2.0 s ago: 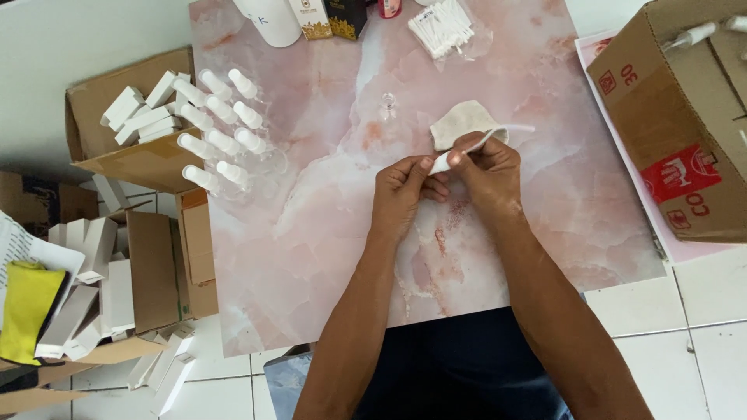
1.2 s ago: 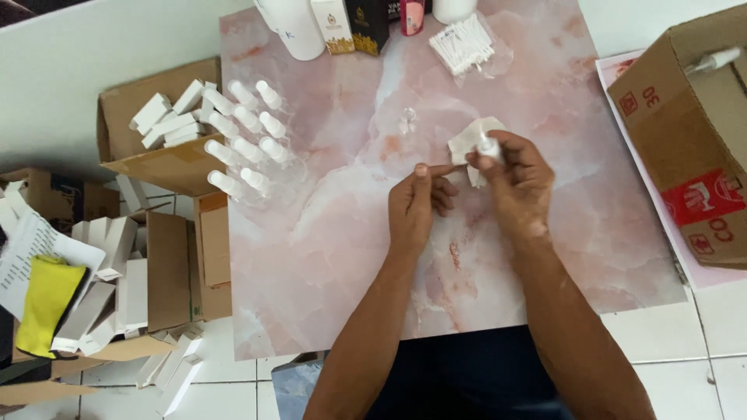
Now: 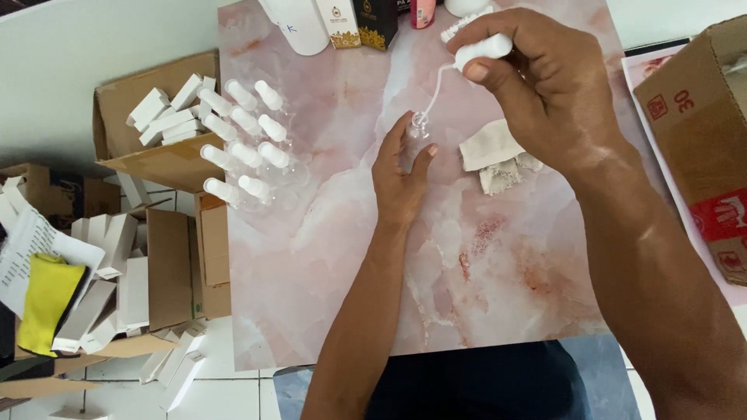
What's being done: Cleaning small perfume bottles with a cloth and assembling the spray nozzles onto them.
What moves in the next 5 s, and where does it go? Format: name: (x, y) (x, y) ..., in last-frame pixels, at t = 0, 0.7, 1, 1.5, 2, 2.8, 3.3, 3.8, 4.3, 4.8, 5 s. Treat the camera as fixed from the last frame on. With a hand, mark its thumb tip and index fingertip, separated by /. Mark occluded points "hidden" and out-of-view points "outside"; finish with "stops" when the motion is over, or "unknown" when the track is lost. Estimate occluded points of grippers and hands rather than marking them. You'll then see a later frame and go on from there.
white spray nozzle with dip tube: (483, 51) (441, 101) (434, 108) (432, 116) (428, 114) (431, 118) (429, 123) (429, 129) (427, 133) stops
small clear bottle: (418, 129) (425, 135) (425, 135) (426, 138) (422, 140) (423, 145) (422, 152) (422, 156) (420, 160) (415, 162) (414, 162)
left hand: (433, 145)/(410, 115) (436, 149)/(418, 118) (437, 148)/(418, 118) (438, 149)/(421, 117) (441, 150)/(423, 114) (435, 155)/(421, 120) (445, 152)/(427, 117) (447, 153)/(428, 129) (443, 157)/(419, 121) (439, 164)/(423, 129) (437, 158)/(421, 126)
right hand: (466, 56)/(455, 47) (434, 112)/(421, 90) (427, 118)/(424, 104) (431, 122)/(419, 114) (413, 123)/(419, 104) (419, 127)/(419, 118) (413, 135)/(429, 122) (410, 138)/(427, 128) (408, 142)/(426, 134) stops

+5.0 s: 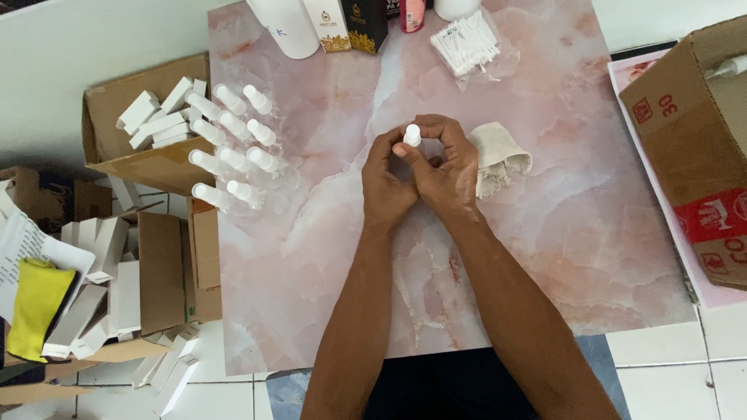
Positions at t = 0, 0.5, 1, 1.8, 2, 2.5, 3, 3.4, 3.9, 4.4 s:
white spray nozzle with dip tube: (412, 135) (410, 137) (411, 138) (412, 139) (409, 136) (403, 121) (424, 133) (433, 134) (351, 119) (366, 134)
small clear bottle: (404, 163) (401, 165) (402, 166) (402, 167) (399, 165) (403, 164) (413, 180) (419, 179) (367, 149) (398, 163)
off-white cloth: (501, 156) (501, 156) (501, 156) (501, 156) (501, 156) (454, 145) (423, 124) (438, 127) (375, 165) (409, 187)
left hand: (426, 159)/(410, 127) (419, 168)/(411, 137) (420, 166)/(406, 139) (423, 158)/(408, 146) (419, 154)/(406, 142) (398, 151)/(401, 127) (405, 151)/(407, 157) (413, 149)/(421, 151) (352, 140)/(368, 131) (396, 156)/(397, 127)
right hand: (396, 144)/(412, 135) (394, 147)/(410, 136) (393, 146)/(409, 136) (394, 147)/(412, 140) (393, 143)/(415, 137) (458, 154)/(458, 145) (435, 136)/(416, 129) (446, 141)/(449, 115) (390, 178)/(382, 160) (424, 158)/(404, 164)

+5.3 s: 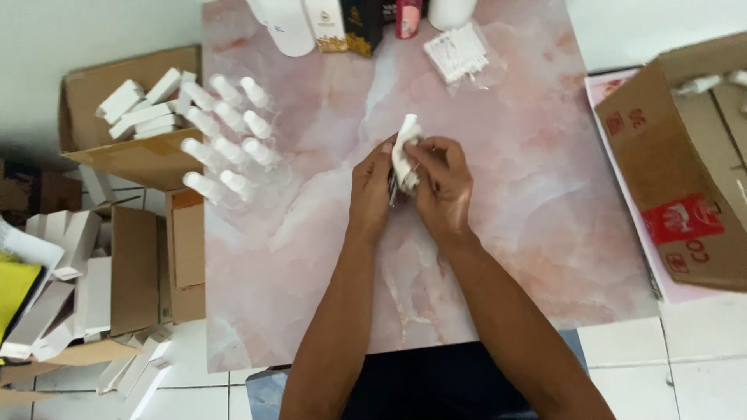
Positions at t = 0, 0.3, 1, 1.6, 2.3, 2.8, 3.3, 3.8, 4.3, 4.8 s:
white spray nozzle with dip tube: (410, 124) (407, 123) (400, 121) (355, 117) (345, 104) (416, 125) (380, 111) (391, 124) (375, 116) (409, 130)
small clear bottle: (396, 181) (411, 190) (401, 162) (366, 152) (357, 139) (399, 175) (378, 141) (396, 163) (382, 155) (401, 161)
off-white cloth: (405, 157) (436, 146) (414, 149) (398, 181) (365, 179) (411, 153) (373, 169) (405, 151) (401, 182) (408, 186)
left hand: (389, 142)/(405, 132) (411, 155)/(427, 147) (402, 152)/(399, 131) (371, 141)/(370, 127) (337, 136)/(342, 116) (391, 150)/(406, 137) (358, 142)/(373, 122) (410, 157)/(394, 129) (380, 147)/(378, 127) (393, 155)/(404, 131)
right hand: (419, 158)/(408, 145) (448, 142)/(444, 122) (411, 161)/(404, 133) (380, 177)/(400, 211) (365, 193)/(365, 163) (420, 149)/(419, 138) (371, 192)/(369, 180) (415, 156)/(405, 133) (389, 178)/(393, 179) (396, 175)/(398, 165)

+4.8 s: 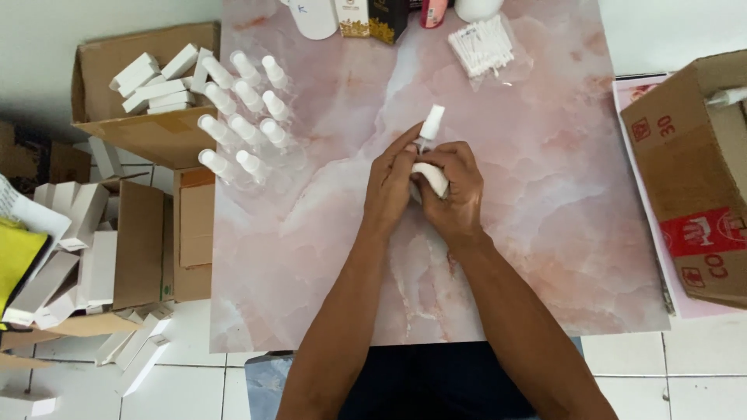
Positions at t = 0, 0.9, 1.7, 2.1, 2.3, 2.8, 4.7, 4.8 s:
white spray nozzle with dip tube: (432, 123) (384, 106) (462, 153) (417, 148) (345, 181) (306, 168) (263, 165) (263, 165)
small clear bottle: (420, 154) (396, 148) (429, 161) (392, 167) (334, 198) (295, 188) (279, 180) (279, 180)
off-white cloth: (430, 178) (418, 159) (402, 166) (393, 170) stops
left hand: (413, 147)/(426, 123) (377, 132)/(384, 120) (451, 172)/(423, 126) (376, 234)/(363, 205) (316, 236)/(300, 217) (269, 209)/(209, 189) (735, 93)/(740, 66) outside
right hand: (414, 167)/(417, 158) (411, 169)/(403, 149) (424, 162)/(431, 137) (387, 177)/(396, 151) (337, 208)/(340, 185) (302, 204)/(307, 177) (546, 271)/(575, 265) (716, 233)/(716, 223)

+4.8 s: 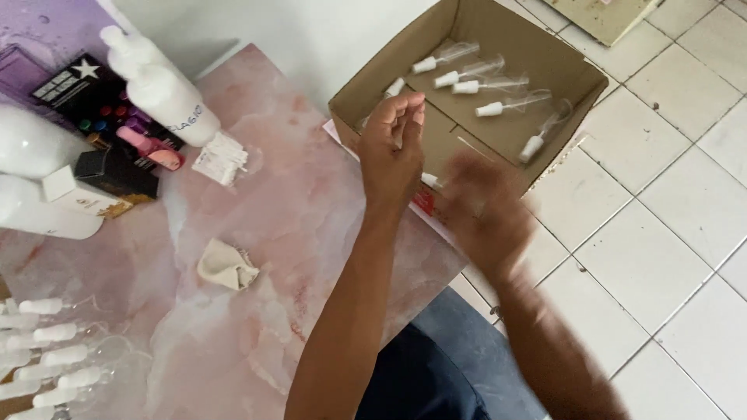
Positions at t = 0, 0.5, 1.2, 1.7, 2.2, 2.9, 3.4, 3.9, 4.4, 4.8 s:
off-white cloth: (228, 265) (228, 265) (228, 265) (228, 265) (228, 265) (253, 174) (173, 198) stops
clear bottle with white sprayer: hidden (445, 152) (473, 130) (440, 77) (282, 170) (199, 223) (257, 220) (272, 226) (255, 230) (258, 228)
small clear plastic cap: hidden hidden (453, 120) (428, 29) (243, 139) (154, 215) (227, 196) (231, 199) (284, 160) (335, 142)
left hand: (416, 110)/(418, 91) (439, 78)/(454, 69) (439, 66)/(450, 61) (414, 74)/(429, 54) (266, 170)/(274, 144) (204, 225)/(203, 204) (255, 213)/(275, 206) (272, 210)/(288, 211) (251, 209)/(274, 214) (249, 208)/(273, 212)
right hand: (446, 196)/(439, 190) (493, 142)/(489, 140) (495, 149)/(492, 133) (455, 124)/(462, 76) (299, 197)/(290, 163) (301, 187)/(293, 176) (278, 194)/(272, 185) (254, 198)/(250, 205) (310, 150)/(307, 151) (345, 144)/(347, 132)

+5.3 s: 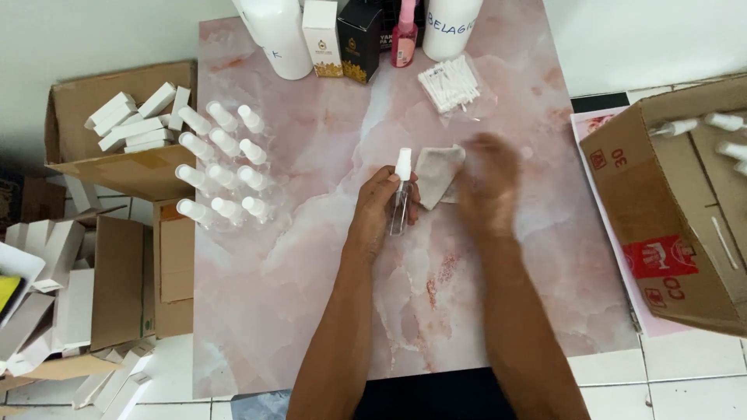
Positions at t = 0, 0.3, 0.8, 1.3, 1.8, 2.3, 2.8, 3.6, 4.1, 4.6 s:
off-white cloth: (438, 174) (418, 226) (428, 218) stops
clear bottle with white sprayer: (400, 194) (388, 181) (414, 194) (414, 185) stops
left hand: (397, 176)/(414, 180) (384, 165)/(399, 163) (418, 186)/(416, 181) (419, 184)/(413, 172) stops
right hand: (461, 160)/(468, 146) (411, 187)/(402, 188) (415, 179)/(420, 173) (426, 164)/(420, 146) (417, 169)/(417, 142) (417, 164)/(414, 144) (417, 165)/(421, 139) (424, 164)/(422, 138) (412, 168)/(419, 142) (414, 164)/(426, 135)

